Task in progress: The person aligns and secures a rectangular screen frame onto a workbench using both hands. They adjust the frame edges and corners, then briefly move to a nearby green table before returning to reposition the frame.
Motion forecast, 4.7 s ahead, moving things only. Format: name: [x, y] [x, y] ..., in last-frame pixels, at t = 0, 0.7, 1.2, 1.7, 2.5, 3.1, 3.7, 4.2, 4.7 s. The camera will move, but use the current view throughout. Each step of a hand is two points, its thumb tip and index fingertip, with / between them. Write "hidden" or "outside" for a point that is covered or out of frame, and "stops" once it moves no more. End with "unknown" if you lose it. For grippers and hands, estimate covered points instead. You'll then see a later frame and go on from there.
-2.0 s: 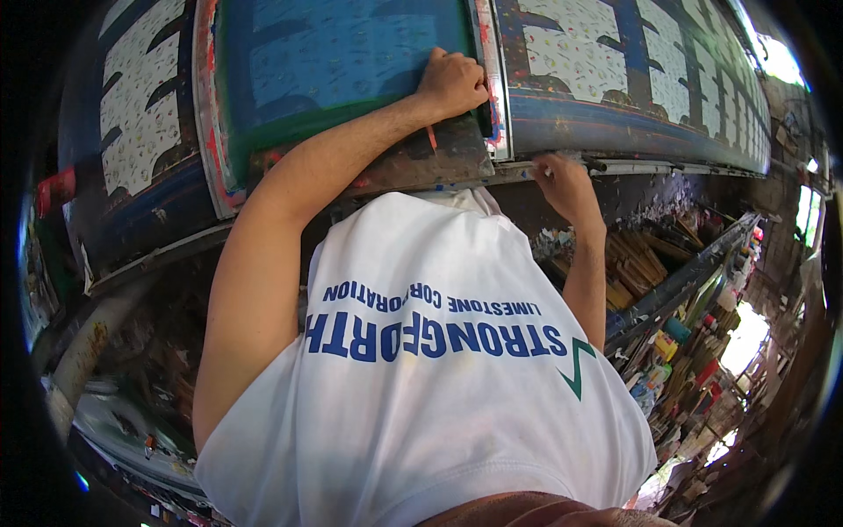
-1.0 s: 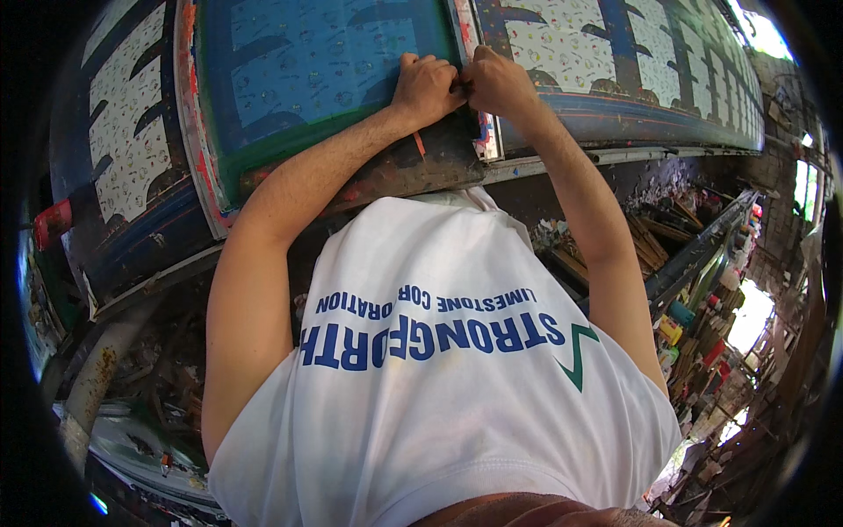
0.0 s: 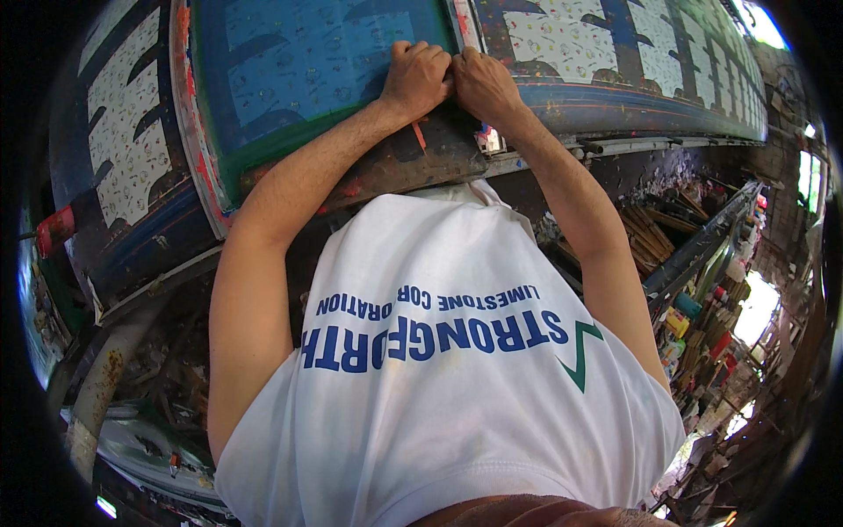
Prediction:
rectangular screen-printing frame with blue mesh: [329, 74] [329, 83] [329, 79] [329, 72] [327, 71] [329, 74] [322, 73] [325, 62] [320, 57]
left hand: [447, 74]/[443, 67] [457, 67]/[455, 64] [465, 71]/[468, 67] [456, 67]/[474, 62] [465, 68]/[465, 64] [460, 67]/[476, 65] [460, 75]/[463, 69] [464, 76]/[464, 67] [457, 69]/[456, 62]
right hand: [457, 73]/[462, 69] [538, 111]/[546, 121] [557, 188]/[562, 190] [553, 188]/[564, 197] [490, 105]/[506, 109] [485, 87]/[495, 87] [482, 88]/[487, 79] stops

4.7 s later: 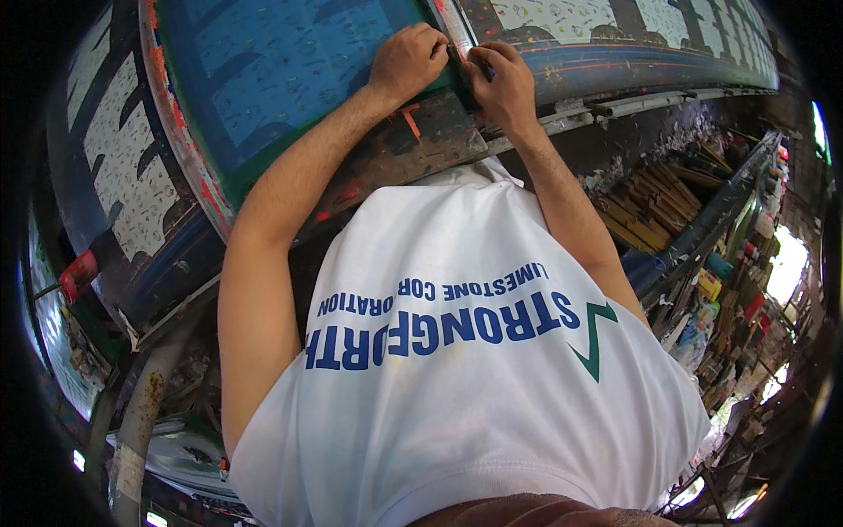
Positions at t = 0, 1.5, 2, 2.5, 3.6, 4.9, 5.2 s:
rectangular screen-printing frame with blue mesh: [300, 63] [305, 73] [314, 78] [315, 86] [325, 98] stops
right hand: [469, 65]/[476, 53] [462, 55]/[458, 36] [450, 50]/[450, 31] [449, 49]/[453, 29] [470, 37]/[458, 28] [457, 36]/[455, 24] [457, 39]/[450, 28]

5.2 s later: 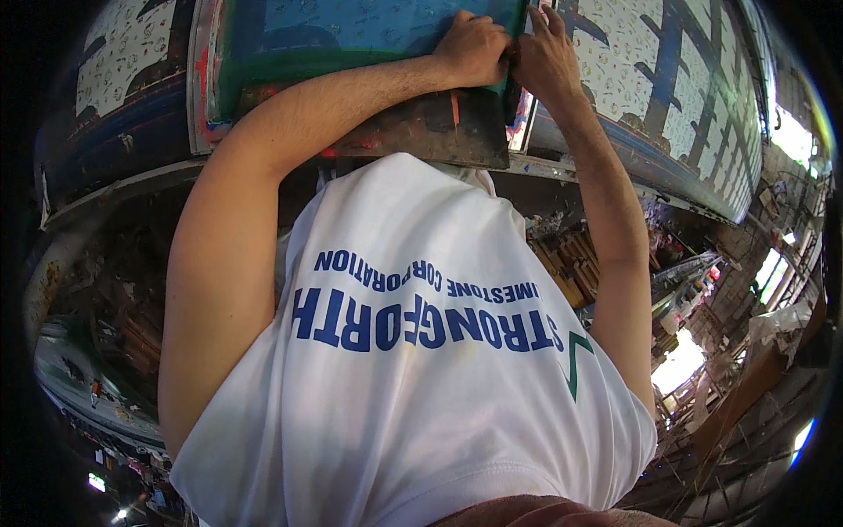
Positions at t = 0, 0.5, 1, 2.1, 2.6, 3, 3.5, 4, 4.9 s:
rectangular screen-printing frame with blue mesh: [366, 34] [372, 29] [374, 30] [375, 20] stops
right hand: [521, 57]/[521, 44] [554, 40]/[555, 37] [551, 202]/[554, 204] [533, 63]/[532, 57] [516, 56]/[522, 47] [534, 47]/[534, 39] [541, 64]/[541, 58] [539, 68]/[542, 59] [511, 58]/[519, 46]

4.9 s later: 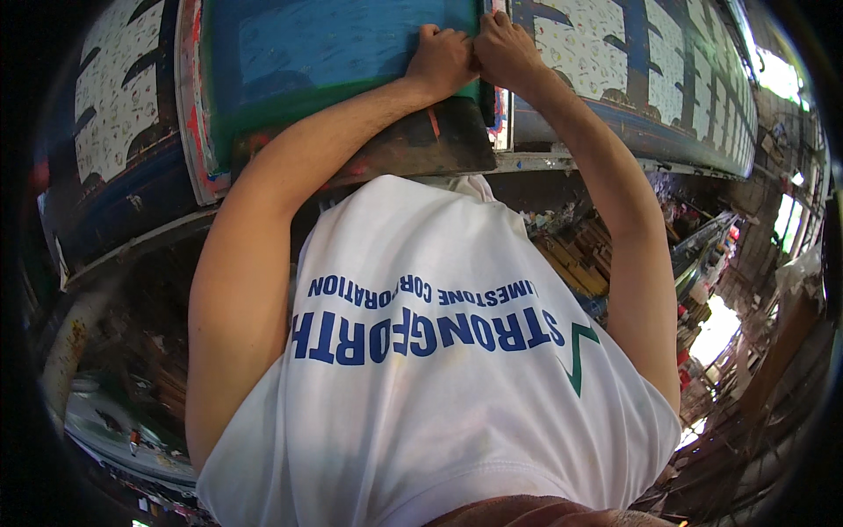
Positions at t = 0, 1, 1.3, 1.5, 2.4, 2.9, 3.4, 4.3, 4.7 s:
rectangular screen-printing frame with blue mesh: [342, 53] [345, 45] [344, 36] [339, 30] [338, 13] [341, 3] [342, 1] [346, 12] [347, 9]
left hand: [478, 68]/[470, 55] [532, 132]/[533, 131] [491, 62]/[513, 67] [471, 54]/[494, 56] [479, 58]/[491, 52] [472, 59]/[490, 58] [472, 60]/[487, 55] [535, 147]/[540, 136] [480, 61]/[477, 55]
right hand: [481, 61]/[486, 47] [577, 125]/[577, 150] [567, 135]/[565, 158] [537, 120]/[536, 120] [491, 102]/[503, 86] [491, 101]/[502, 87] [489, 102]/[499, 88] [531, 90]/[528, 80] [504, 87]/[504, 78]

